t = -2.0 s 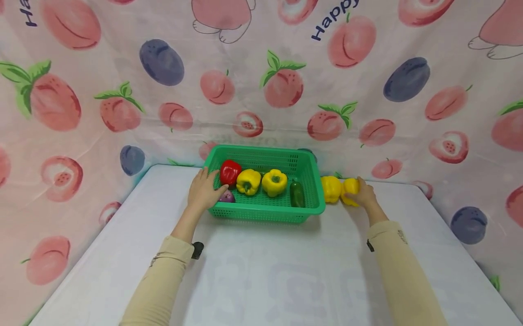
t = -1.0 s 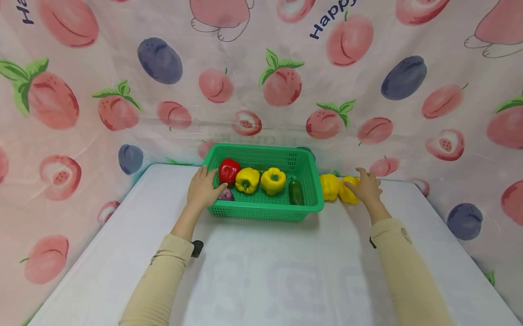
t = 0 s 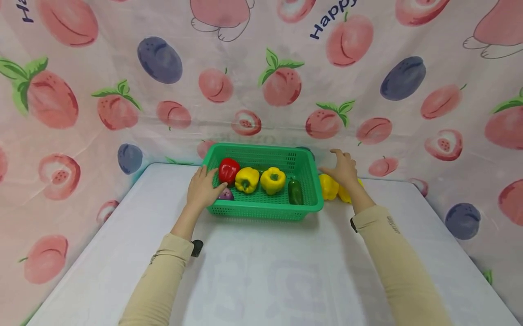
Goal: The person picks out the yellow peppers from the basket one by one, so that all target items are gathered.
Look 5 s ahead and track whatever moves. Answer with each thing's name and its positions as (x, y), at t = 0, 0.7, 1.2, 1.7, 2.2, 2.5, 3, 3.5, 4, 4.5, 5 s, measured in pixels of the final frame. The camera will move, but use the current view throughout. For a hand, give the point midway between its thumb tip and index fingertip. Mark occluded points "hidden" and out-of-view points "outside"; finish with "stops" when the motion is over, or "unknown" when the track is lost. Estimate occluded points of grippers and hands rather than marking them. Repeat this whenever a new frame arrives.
yellow bell pepper: (273, 180) (273, 180) (273, 180) (273, 180) (273, 180) (273, 180) (272, 181) (271, 180) (272, 176) (273, 166) (274, 162)
right hand: (328, 159) (299, 158) (285, 163) (279, 168) (273, 170) (273, 171) (270, 174) (271, 176) (272, 172) (275, 165) (276, 162)

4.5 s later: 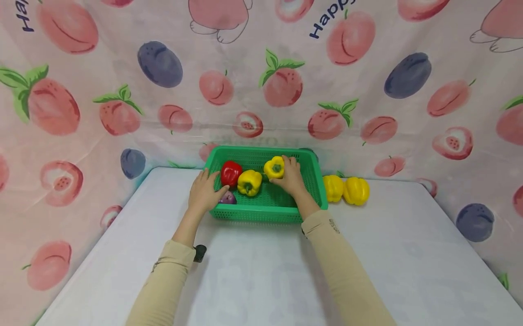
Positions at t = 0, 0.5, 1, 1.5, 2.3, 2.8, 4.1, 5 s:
yellow bell pepper: (275, 168) (276, 164) (276, 162) (277, 160) (286, 160) (293, 161) (322, 173) (344, 180)
right hand: (277, 167) (278, 163) (278, 161) (278, 158) (286, 157) (293, 157) (320, 165) (355, 168)

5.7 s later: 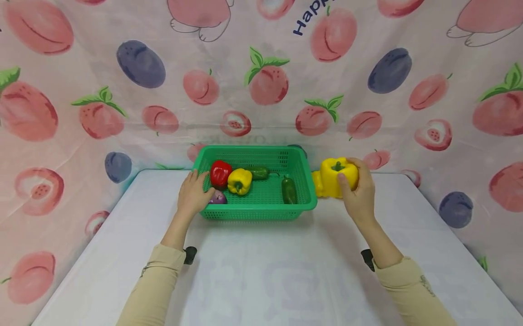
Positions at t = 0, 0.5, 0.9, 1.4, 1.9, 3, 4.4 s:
yellow bell pepper: (338, 177) (340, 183) (339, 188) (337, 191) (335, 194) (328, 202) (326, 204)
right hand: (344, 166) (341, 169) (338, 176) (337, 179) (337, 181) (324, 191) (324, 191)

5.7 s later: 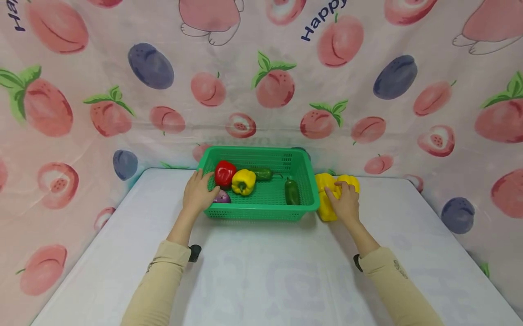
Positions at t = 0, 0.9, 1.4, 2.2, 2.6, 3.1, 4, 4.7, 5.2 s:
right hand: (332, 186) (319, 180) (300, 174) (273, 164) (262, 165) (255, 173) (247, 176) (247, 181) (242, 184)

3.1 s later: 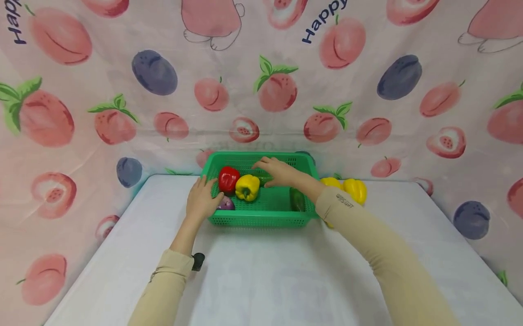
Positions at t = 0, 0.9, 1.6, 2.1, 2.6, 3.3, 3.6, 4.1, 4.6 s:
yellow bell pepper: (248, 187) (248, 187) (247, 188) (247, 190) (249, 188) (254, 182) (255, 181) (257, 178) (261, 176)
right hand: (259, 178) (250, 180) (251, 186) (245, 190) (248, 188) (251, 183) (253, 181) (261, 178) (264, 174)

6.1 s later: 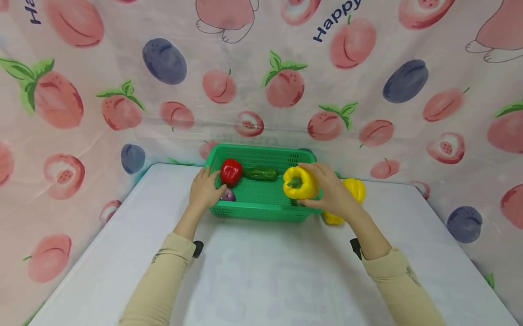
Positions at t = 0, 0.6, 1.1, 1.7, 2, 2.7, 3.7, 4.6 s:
yellow bell pepper: (301, 184) (309, 196) (322, 202) (331, 203) (337, 204) (355, 200) (360, 200) (364, 207)
right hand: (300, 184) (310, 195) (322, 203) (328, 203) (333, 202) (352, 194) (363, 190) (364, 196)

